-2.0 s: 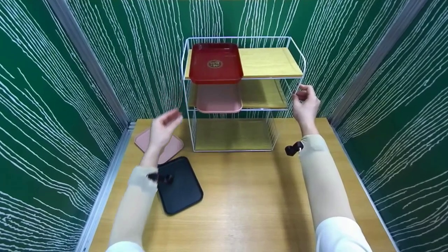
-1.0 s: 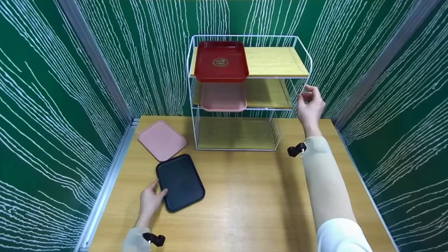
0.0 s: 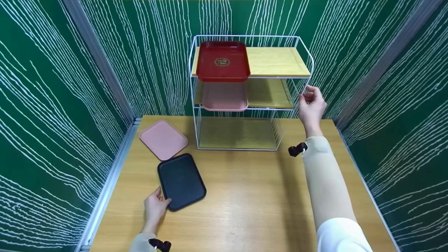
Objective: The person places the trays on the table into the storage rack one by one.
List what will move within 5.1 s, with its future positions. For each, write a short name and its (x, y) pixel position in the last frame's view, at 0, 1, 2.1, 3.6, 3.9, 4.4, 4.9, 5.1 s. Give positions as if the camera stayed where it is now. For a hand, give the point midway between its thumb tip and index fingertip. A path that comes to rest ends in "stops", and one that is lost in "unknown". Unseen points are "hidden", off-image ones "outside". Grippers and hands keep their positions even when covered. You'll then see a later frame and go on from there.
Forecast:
black tray: (182, 182) (179, 183) (183, 187) (200, 181) (206, 175) (215, 164) (217, 154) (217, 151)
left hand: (173, 191) (171, 191) (171, 188) (190, 190) (196, 186) (207, 175) (210, 165) (210, 162)

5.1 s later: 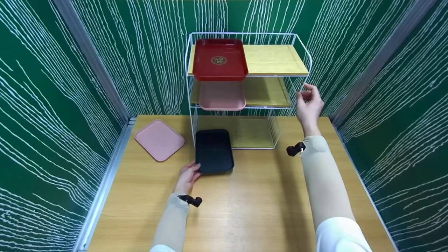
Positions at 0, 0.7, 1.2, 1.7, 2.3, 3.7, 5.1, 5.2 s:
black tray: (214, 150) (215, 147) (215, 144) (215, 139) (215, 135) stops
left hand: (207, 162) (213, 162) (214, 160) (216, 156) (215, 153) (213, 152) (166, 158) (167, 158)

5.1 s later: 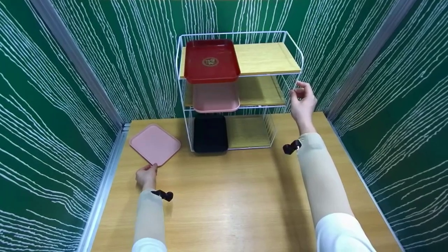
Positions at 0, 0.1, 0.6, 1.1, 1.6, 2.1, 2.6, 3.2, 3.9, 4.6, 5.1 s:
pink tray: (155, 145) (155, 145) (155, 145) (155, 145) (157, 147) (156, 149) (157, 150) (158, 151) (161, 152) (172, 164) (171, 166)
left hand: (163, 163) (164, 163) (164, 164) (164, 164) (162, 166) (160, 167) (160, 167) (158, 169) (158, 173) (163, 183) (163, 186)

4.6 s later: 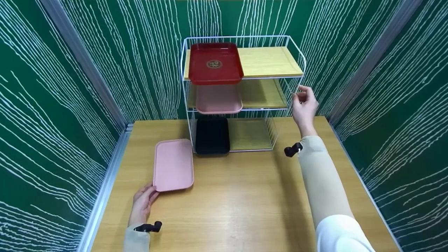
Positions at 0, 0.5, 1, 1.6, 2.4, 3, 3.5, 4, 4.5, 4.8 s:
pink tray: (174, 165) (173, 167) (179, 169) (197, 166) (219, 163) (238, 153) (247, 154) (249, 151) stops
left hand: (164, 183) (164, 186) (168, 187) (184, 182) (208, 177) (229, 168) (239, 168) (244, 166) (246, 165) (249, 165)

